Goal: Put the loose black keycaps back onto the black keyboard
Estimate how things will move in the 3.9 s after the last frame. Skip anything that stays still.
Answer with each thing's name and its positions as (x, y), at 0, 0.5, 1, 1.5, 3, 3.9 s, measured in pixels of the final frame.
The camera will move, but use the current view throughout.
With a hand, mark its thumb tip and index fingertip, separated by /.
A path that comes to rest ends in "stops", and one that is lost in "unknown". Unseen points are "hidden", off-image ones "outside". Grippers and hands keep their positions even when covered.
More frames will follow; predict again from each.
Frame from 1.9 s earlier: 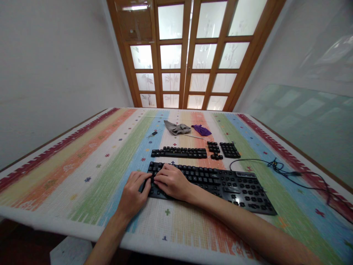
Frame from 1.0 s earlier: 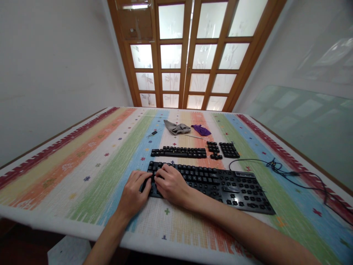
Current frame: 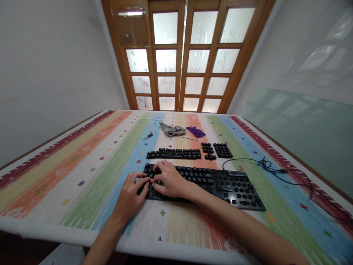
black keycap: (161, 150) (161, 150) (161, 149) (160, 149) (159, 150) (155, 171)
left hand: (147, 182)/(151, 180) (151, 187)/(158, 177) (153, 189)/(159, 175) (153, 189)/(159, 175) (152, 187)/(157, 173) (152, 187)/(156, 172)
right hand: (152, 186)/(152, 185) (163, 150)/(160, 151) (159, 149)/(158, 151) (159, 150)/(158, 150) (159, 148)/(159, 150) (158, 173)/(156, 172)

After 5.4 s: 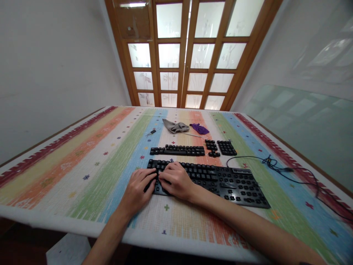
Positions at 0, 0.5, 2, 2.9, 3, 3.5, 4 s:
left hand: (153, 180)/(159, 176) (152, 181)/(160, 176) (154, 181)/(159, 175) (155, 181)/(159, 175) (155, 180)/(159, 175) (157, 184)/(162, 168) (157, 186)/(166, 175)
right hand: (160, 177)/(161, 181) (159, 178)/(161, 182) (156, 181)/(158, 181) (160, 181)/(160, 181) (160, 181)/(161, 181) (170, 156)/(168, 158) (169, 146)/(167, 147)

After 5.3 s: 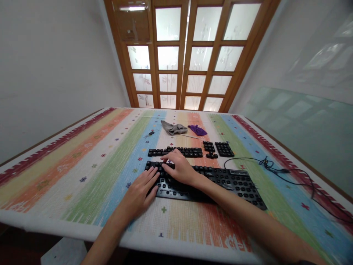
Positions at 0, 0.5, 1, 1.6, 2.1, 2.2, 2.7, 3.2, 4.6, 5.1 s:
black keycap: (163, 162) (160, 178) (162, 178) (163, 179) (164, 179) (163, 179) (162, 178) hidden hidden hidden
left hand: (156, 187)/(162, 174) (156, 187)/(161, 174) (156, 187)/(161, 175) (157, 189)/(165, 177) (160, 190)/(166, 178) (160, 190)/(166, 178) (161, 189)/(166, 180) (164, 191)/(166, 173) stops
right hand: (163, 165)/(160, 162) (160, 180)/(159, 182) (162, 181)/(163, 186) (165, 182)/(164, 183) (165, 182)/(164, 184) (165, 182)/(164, 184) (162, 182)/(164, 184) (170, 158)/(168, 160) (169, 148)/(168, 149) (169, 148)/(168, 147)

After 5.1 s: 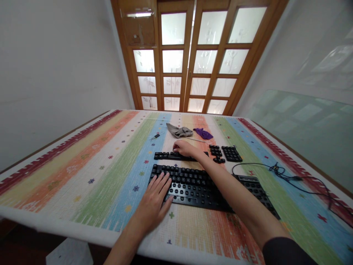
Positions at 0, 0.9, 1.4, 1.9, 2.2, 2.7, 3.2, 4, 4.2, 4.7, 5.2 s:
black keycap: (174, 149) (174, 180) (175, 182) (174, 182) (174, 181) (178, 183) (181, 186) stops
left hand: (171, 196)/(174, 179) (168, 194)/(172, 179) (167, 193)/(172, 181) (167, 194)/(172, 182) (168, 195)/(175, 182) (172, 197)/(178, 184) stops
right hand: (175, 151)/(174, 150) (176, 184)/(174, 183) (176, 186)/(175, 188) (175, 185)/(173, 187) (177, 185)/(173, 186) (179, 183)/(177, 182) (181, 188)/(180, 192) (183, 187)/(182, 188) (182, 186)/(181, 187) (180, 187)/(178, 187) (180, 190)/(180, 194)

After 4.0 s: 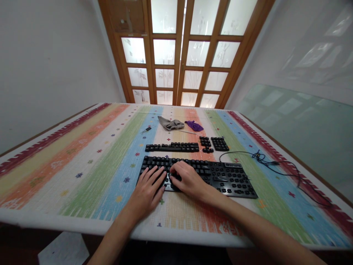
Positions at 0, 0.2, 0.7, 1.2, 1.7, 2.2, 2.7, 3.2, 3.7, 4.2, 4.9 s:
left hand: (162, 186)/(168, 173) (162, 186)/(168, 173) (162, 186)/(168, 172) (161, 186)/(170, 173) (155, 186)/(169, 174) (157, 186)/(169, 174) (160, 188)/(169, 180) (163, 189)/(170, 179) (175, 190)/(175, 167) (176, 194)/(175, 168) (176, 197)/(176, 167)
right hand: (172, 176)/(171, 176) (171, 175)/(171, 176) (170, 176)/(168, 176) (170, 179)/(170, 182) (169, 177)/(170, 181) (169, 178)/(171, 181) (168, 179)/(172, 182) (174, 173)/(175, 177) (179, 157)/(177, 159) (176, 142)/(174, 143) (173, 142)/(172, 143)

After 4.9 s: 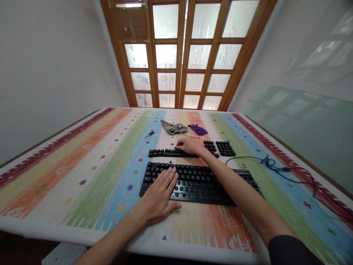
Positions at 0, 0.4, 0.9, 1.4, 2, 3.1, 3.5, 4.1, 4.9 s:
black keycap: (177, 147) (177, 147) (176, 146) (176, 145) (176, 146) (175, 176) (178, 178) (183, 181) (184, 183)
left hand: (182, 206)/(181, 175) (182, 204)/(181, 174) (180, 199)/(181, 174) (179, 198)/(181, 175) (179, 198)/(181, 175) (176, 184)/(176, 170) (176, 181)/(178, 174) (179, 185)/(181, 181) (180, 184)/(184, 182)
right hand: (177, 147)/(176, 148) (177, 147)/(175, 148) (177, 147)/(174, 148) (178, 145)/(174, 145) (176, 147)/(175, 147) (178, 177)/(172, 173) (180, 180)/(175, 176) (184, 185)/(181, 184) (185, 186)/(183, 188)

